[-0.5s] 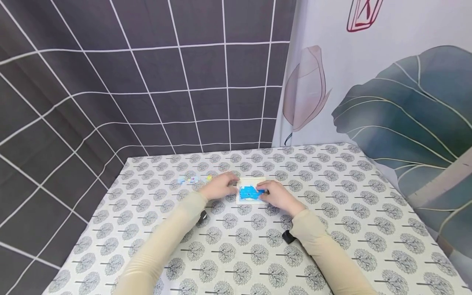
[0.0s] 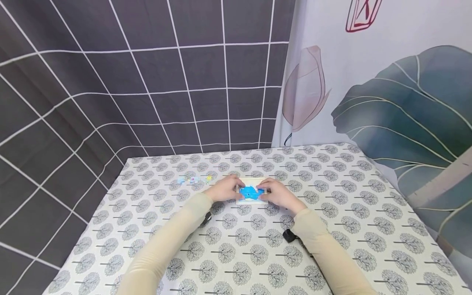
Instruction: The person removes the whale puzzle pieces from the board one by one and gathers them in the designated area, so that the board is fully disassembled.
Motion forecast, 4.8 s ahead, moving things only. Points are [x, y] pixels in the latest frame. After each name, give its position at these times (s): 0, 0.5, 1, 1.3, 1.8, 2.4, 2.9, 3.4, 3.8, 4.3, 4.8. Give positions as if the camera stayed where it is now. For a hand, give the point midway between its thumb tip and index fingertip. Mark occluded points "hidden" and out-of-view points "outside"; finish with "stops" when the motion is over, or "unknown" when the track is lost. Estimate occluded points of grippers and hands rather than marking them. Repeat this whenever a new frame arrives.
blue whale head puzzle piece: [244, 191] [245, 190] [245, 190] [245, 190] [245, 190] [245, 189] [244, 189] [245, 189] [245, 190] [244, 191] [230, 182]
left hand: [248, 192] [247, 192] [247, 192] [247, 192] [247, 192] [247, 192] [246, 191] [246, 192] [247, 191] [245, 191] [230, 182]

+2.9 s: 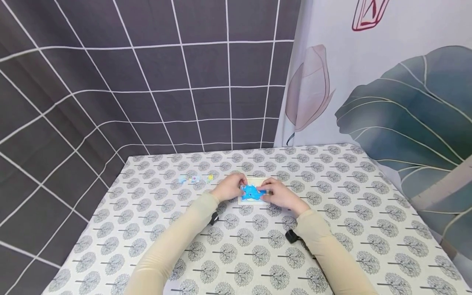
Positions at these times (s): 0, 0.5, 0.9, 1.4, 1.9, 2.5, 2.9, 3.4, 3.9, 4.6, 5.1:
blue whale head puzzle piece: [246, 189] [247, 189] [247, 190] [246, 191] [232, 182] [196, 176] [181, 178] [182, 187] [182, 190] stops
left hand: [248, 191] [248, 192] [249, 191] [247, 191] [232, 182] [195, 175] [177, 176] [179, 185] [180, 187] [180, 189] [190, 180]

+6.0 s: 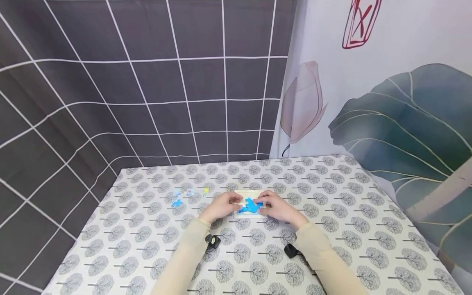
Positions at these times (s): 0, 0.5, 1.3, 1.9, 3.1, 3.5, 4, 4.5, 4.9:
blue whale body puzzle piece: [249, 202] [250, 202] [250, 203] [250, 202] [244, 198] [221, 194] [197, 195] [190, 202] [190, 202]
left hand: [246, 204] [248, 207] [249, 207] [251, 204] [244, 199] [223, 196] [197, 196] [190, 202] [189, 204]

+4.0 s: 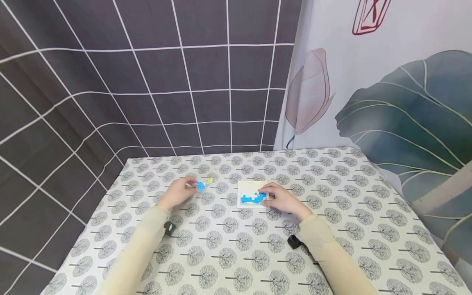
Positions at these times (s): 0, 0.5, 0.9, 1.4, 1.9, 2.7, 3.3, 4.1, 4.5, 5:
blue whale body puzzle piece: [201, 186] [193, 192] stops
left hand: [200, 187] [193, 192] [193, 194] [193, 194] [196, 190] [232, 183] [257, 191] [262, 195] stops

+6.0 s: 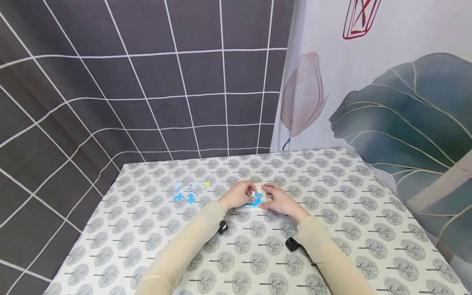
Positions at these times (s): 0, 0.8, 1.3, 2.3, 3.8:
blue whale tail puzzle piece: [258, 194] [259, 196] [256, 196] [220, 188] [205, 196]
left hand: [258, 198] [262, 197] [259, 196] [223, 189] [208, 197]

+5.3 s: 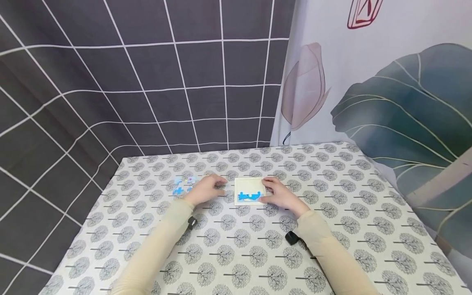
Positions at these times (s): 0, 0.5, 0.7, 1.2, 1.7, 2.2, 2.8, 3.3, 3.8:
left hand: [229, 188] [244, 191] [247, 194] [246, 197] stops
right hand: [264, 190] [264, 190] [264, 190] [264, 190] [261, 191] [257, 199] stops

